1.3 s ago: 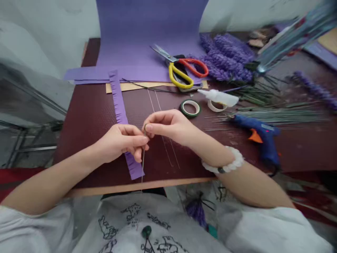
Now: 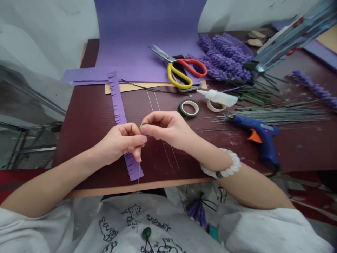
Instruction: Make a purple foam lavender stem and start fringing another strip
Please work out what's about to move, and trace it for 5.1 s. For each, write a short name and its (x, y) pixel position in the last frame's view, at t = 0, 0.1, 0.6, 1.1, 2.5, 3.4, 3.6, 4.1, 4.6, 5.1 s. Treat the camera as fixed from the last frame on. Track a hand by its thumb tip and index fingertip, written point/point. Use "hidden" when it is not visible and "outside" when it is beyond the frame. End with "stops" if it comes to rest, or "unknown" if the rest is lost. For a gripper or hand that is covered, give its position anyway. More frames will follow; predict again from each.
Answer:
thin metal stem wires: (140, 165) (140, 165) (140, 165) (141, 165) (141, 163) (147, 163) (146, 163) (151, 162) (156, 161) (166, 162)
left hand: (150, 141)/(139, 140) (149, 140)/(142, 141) (148, 143)/(141, 144) (149, 142)/(142, 140) (150, 138)/(143, 135) (149, 137)/(140, 134) (149, 137)/(140, 136) (142, 127)/(141, 129) (140, 133)/(139, 136) (137, 132)/(139, 136)
right hand: (139, 131)/(143, 129) (140, 129)/(143, 129) (140, 136)/(141, 132) (142, 132)/(142, 132) (140, 129)/(141, 129) (140, 129)/(142, 125) (139, 129)/(139, 123) (142, 128)/(144, 132) (141, 141)/(145, 142) (144, 137)/(142, 139)

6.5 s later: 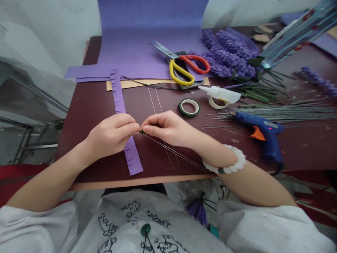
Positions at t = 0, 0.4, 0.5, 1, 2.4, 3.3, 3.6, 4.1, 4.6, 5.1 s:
thin metal stem wires: (172, 150) (171, 153) (171, 153) (170, 147) (167, 149) (165, 149) (174, 153) (166, 151) (169, 151) (159, 154)
left hand: (134, 130)/(140, 134) (135, 132)/(137, 138) (136, 132)/(138, 138) (138, 128)/(139, 128) (136, 127)/(138, 131) (138, 128)/(136, 132) (140, 130)/(136, 135) (138, 128)/(137, 133) (139, 126)/(129, 137) (140, 120)/(132, 139)
right hand: (142, 129)/(142, 135) (144, 136)/(140, 139) (144, 135)/(141, 139) (142, 130)/(141, 133) (142, 131)/(142, 135) (141, 132)/(142, 136) (146, 134)/(143, 138) (139, 133)/(142, 137) stops

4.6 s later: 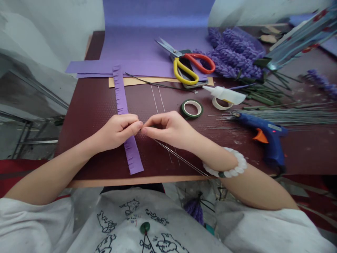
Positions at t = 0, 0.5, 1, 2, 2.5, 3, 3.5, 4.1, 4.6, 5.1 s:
thin metal stem wires: (171, 151) (161, 154) (154, 156) (163, 155) (149, 159) (148, 157) (160, 163) (153, 149) stops
left hand: (141, 124)/(131, 136) (143, 118)/(133, 137) (143, 121)/(136, 125) (146, 122)/(126, 136) (146, 122)/(137, 128) (145, 123)/(135, 132) (144, 125)/(130, 136) (145, 128)/(144, 123) (144, 123)/(136, 127) (145, 124)/(134, 126)
right hand: (141, 132)/(141, 134) (142, 132)/(144, 137) (140, 129)/(139, 132) (142, 135)/(143, 140) (140, 133)/(145, 137) (140, 136)/(143, 138) (137, 140)/(143, 140) (141, 131)/(145, 136) (145, 130)/(146, 133) (145, 131)/(145, 133)

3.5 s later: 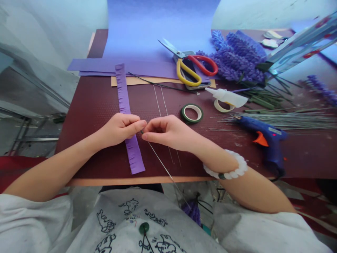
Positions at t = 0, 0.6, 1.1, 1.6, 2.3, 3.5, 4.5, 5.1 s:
thin metal stem wires: (162, 163) (155, 149) (153, 149) (153, 150) (178, 155) (196, 93) (198, 77) (198, 97)
left hand: (146, 124)/(132, 135) (148, 127)/(147, 123) (147, 123)/(139, 126) (148, 123)/(137, 125) (146, 123)/(124, 138) (145, 116)/(137, 122) (148, 122)/(145, 127) (139, 123)/(136, 125)
right hand: (140, 140)/(145, 140) (144, 131)/(147, 135) (148, 130)/(148, 133) (148, 131)/(148, 133) (145, 136)/(145, 137) (154, 129)/(142, 118) (151, 118)/(151, 119) (143, 127)/(149, 133)

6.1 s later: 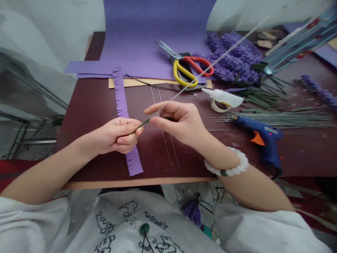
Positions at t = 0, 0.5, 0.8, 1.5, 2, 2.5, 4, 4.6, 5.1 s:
thin metal stem wires: (194, 81) (197, 78) (195, 93) (193, 90) (181, 88) (153, 118) (177, 90) (176, 89) (172, 93)
left hand: (145, 126)/(137, 137) (147, 126)/(147, 121) (144, 120)/(139, 129) (145, 125)/(141, 129) (147, 129)/(143, 138) (150, 129)/(144, 137) (145, 123)/(140, 133) (148, 124)/(143, 134) (148, 125)/(143, 136)
right hand: (149, 121)/(144, 117) (149, 115)/(149, 116) (147, 121)/(149, 116) (145, 124)/(144, 123) (148, 124)/(146, 126) (146, 125)/(143, 125) (146, 123)/(144, 122) (144, 124)/(145, 125) (145, 126)/(144, 127)

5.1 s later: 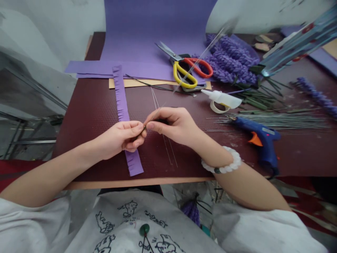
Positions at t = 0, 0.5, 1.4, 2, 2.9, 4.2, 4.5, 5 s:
thin metal stem wires: (173, 93) (174, 95) (170, 102) (167, 105) (162, 108) (161, 112) (162, 110) (158, 110)
right hand: (146, 126)/(145, 127) (148, 125)/(144, 124) (146, 128)/(145, 127) (147, 127)/(146, 127) (146, 127)/(146, 126) (187, 77)/(174, 78) (219, 55)/(201, 71) (165, 107)/(158, 97)

